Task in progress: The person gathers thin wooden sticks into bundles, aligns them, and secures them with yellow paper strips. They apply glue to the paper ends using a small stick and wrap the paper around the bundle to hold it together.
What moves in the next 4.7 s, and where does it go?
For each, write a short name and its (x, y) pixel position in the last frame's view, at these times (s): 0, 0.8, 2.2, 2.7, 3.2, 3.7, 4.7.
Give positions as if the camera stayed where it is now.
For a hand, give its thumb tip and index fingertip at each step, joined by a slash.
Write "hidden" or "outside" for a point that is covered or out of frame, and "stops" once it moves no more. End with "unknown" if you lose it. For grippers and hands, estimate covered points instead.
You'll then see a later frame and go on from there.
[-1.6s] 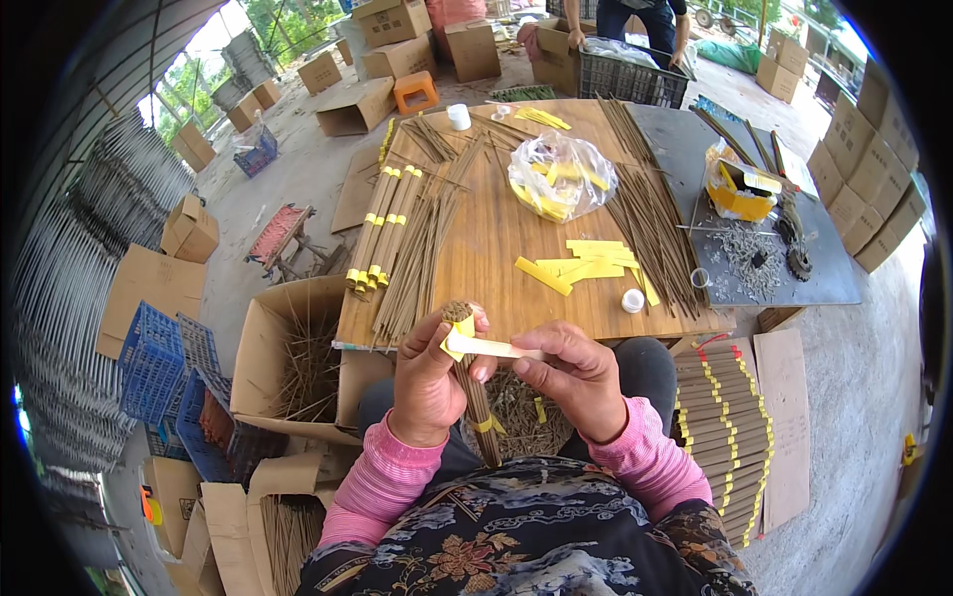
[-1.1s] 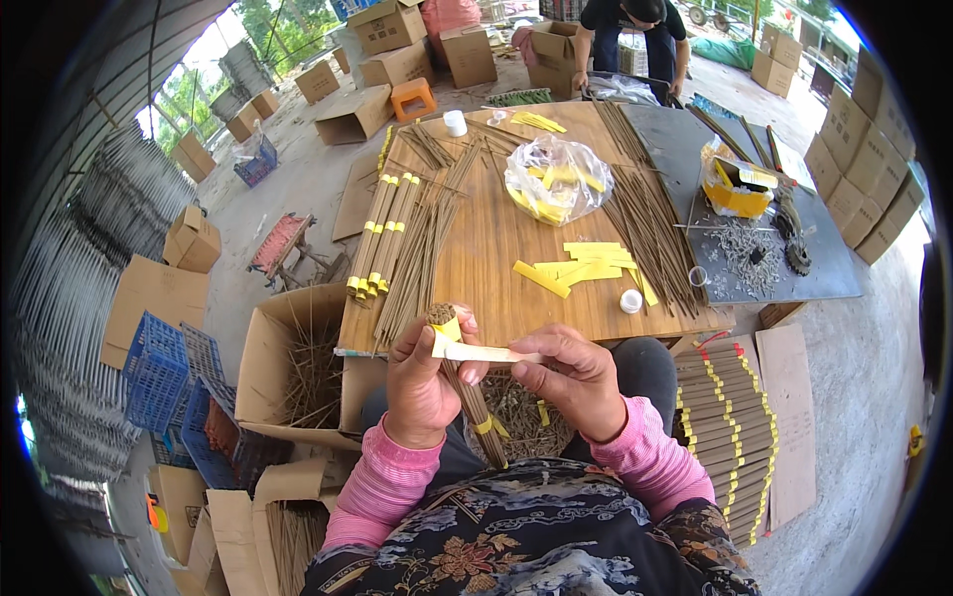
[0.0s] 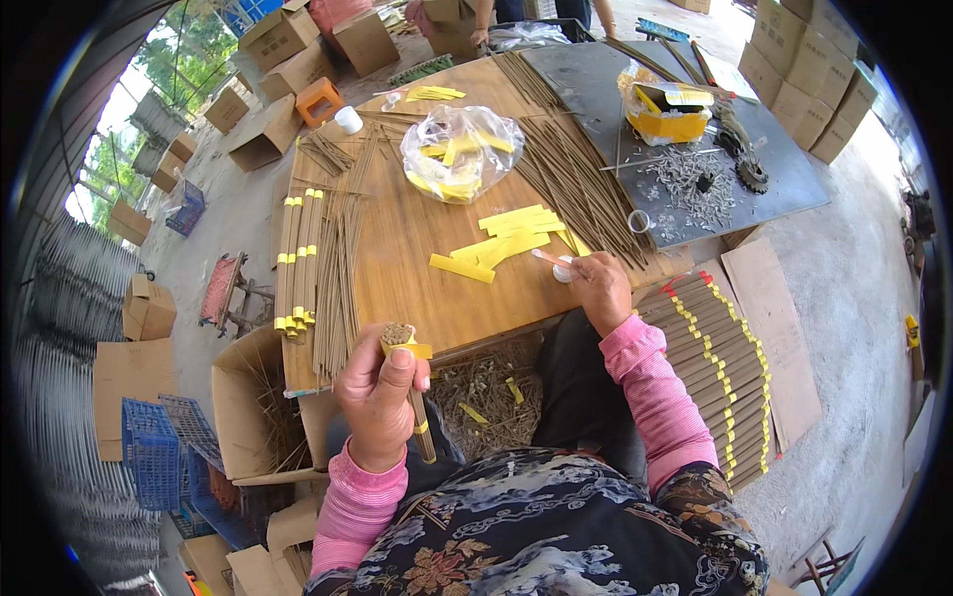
stick bundle with yellow paper bands: (414, 398) (419, 470) (411, 451) (361, 386) (365, 382) (553, 294) (718, 463)
left hand: (402, 353)/(413, 335) (405, 463)/(443, 416) (368, 415)/(425, 377) (253, 325)/(287, 298) (224, 282)/(246, 266) (339, 258)/(364, 217) (430, 289)/(425, 277)
right hand: (576, 273)/(577, 263) (439, 475)/(394, 424) (426, 414)/(383, 386) (412, 432)/(378, 384) (420, 436)/(401, 418) (572, 401)/(553, 378) (712, 463)/(716, 472)

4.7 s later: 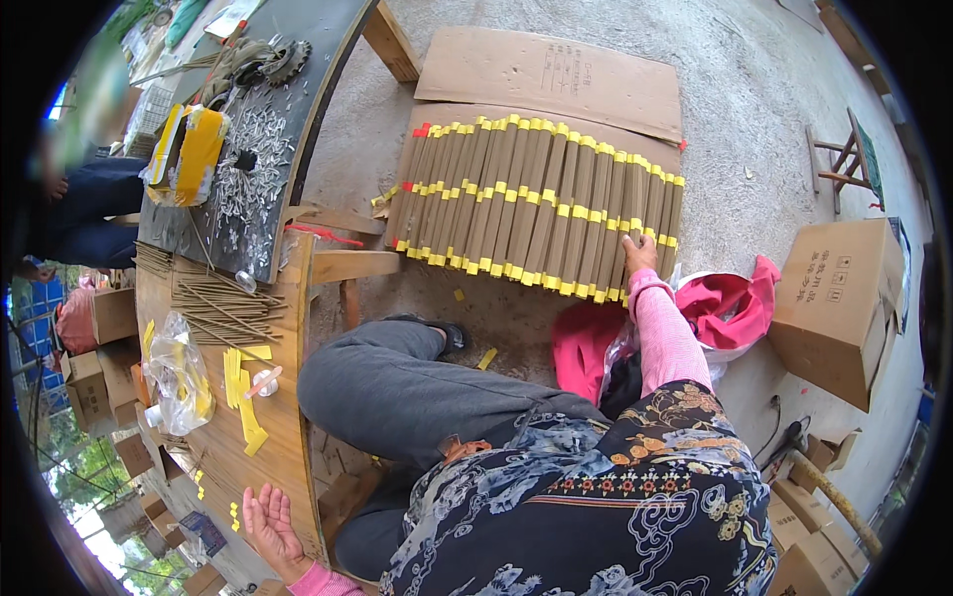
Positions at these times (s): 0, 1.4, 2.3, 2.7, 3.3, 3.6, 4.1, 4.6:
left hand: (251, 501)/(250, 487) (309, 580)/(310, 574) (534, 585)/(533, 589) (536, 585)/(532, 585) (537, 582)/(532, 581) (548, 577)/(539, 576) (543, 581)/(533, 580) (542, 587)/(529, 586)
right hand: (624, 237)/(640, 233) (287, 402)/(286, 398) (299, 384)/(297, 376) (299, 385)/(298, 376) (311, 381)/(307, 374) (314, 416)/(310, 409) (318, 420)/(315, 412) (319, 423)/(316, 415)

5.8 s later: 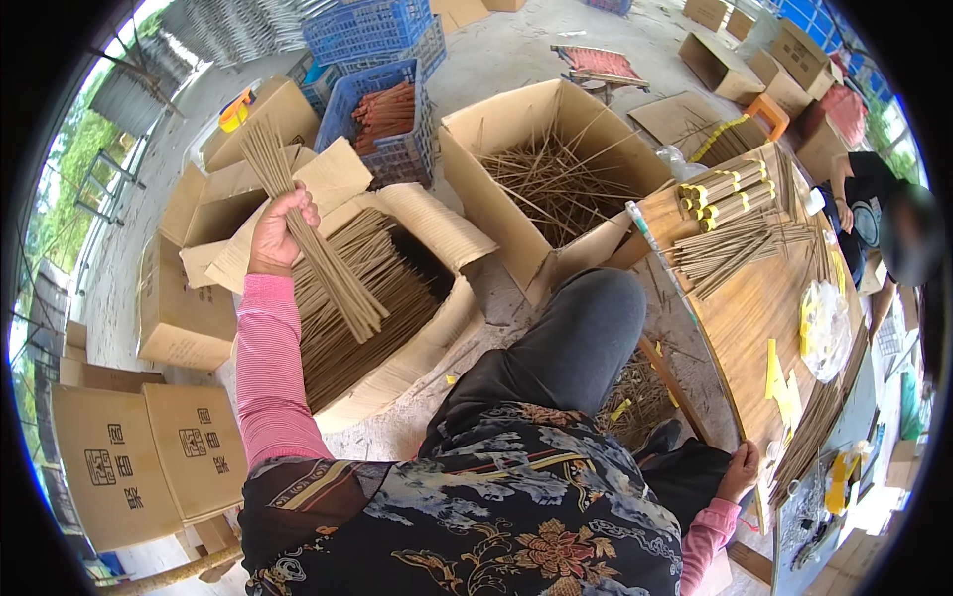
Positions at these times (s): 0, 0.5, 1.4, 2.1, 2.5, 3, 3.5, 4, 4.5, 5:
bunch of loose thin wooden sticks: (313, 241) (656, 188) (801, 278) (808, 273) (807, 281) (837, 311) (837, 314) (831, 325) (852, 307) (839, 228)
pile of yellow paper strips: (781, 393) (781, 393) (781, 393) (781, 393) (781, 393) (781, 393) (784, 394) (793, 414) stops
left hand: (304, 192)/(305, 186) (672, 136)/(665, 123) (842, 315)/(847, 256) (861, 291)/(859, 250) (862, 304)/(867, 280) (885, 238)/(876, 232) (885, 243)/(877, 235) (862, 285)/(861, 271) (886, 259)/(883, 247) (880, 141)/(878, 143)
right hand: (744, 446)/(744, 442) (756, 376)/(765, 353) (754, 316)/(769, 302) (752, 312)/(770, 288) (746, 313)/(761, 288) (764, 349)/(746, 313) (747, 337)/(748, 331) (781, 339)/(777, 330) (783, 334)/(777, 321) (719, 311)/(723, 298)

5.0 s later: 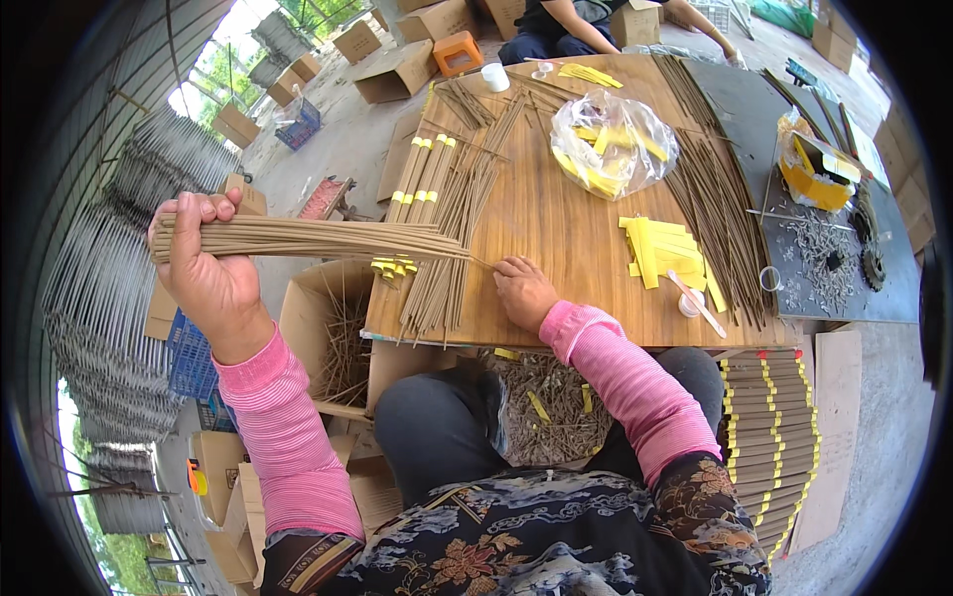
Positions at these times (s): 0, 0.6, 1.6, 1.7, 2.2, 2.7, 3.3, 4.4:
bunch of loose thin wooden sticks: (310, 238) (326, 241) (441, 253) (436, 249) (444, 278) (448, 288) (444, 288) (412, 277)
left hand: (185, 199)/(182, 209) (211, 185)/(205, 192) (365, 155)/(376, 140) (359, 166)/(380, 154) (447, 257)/(440, 232) (448, 284)/(456, 243) (441, 272)/(448, 250) (399, 261)/(408, 270)
right hand: (501, 292)/(495, 277) (501, 376)/(504, 372) (501, 355)/(496, 345) (496, 348)/(496, 338) (488, 346)/(483, 342) (497, 333)/(474, 334) (491, 347)/(475, 340) (494, 353)/(490, 338)

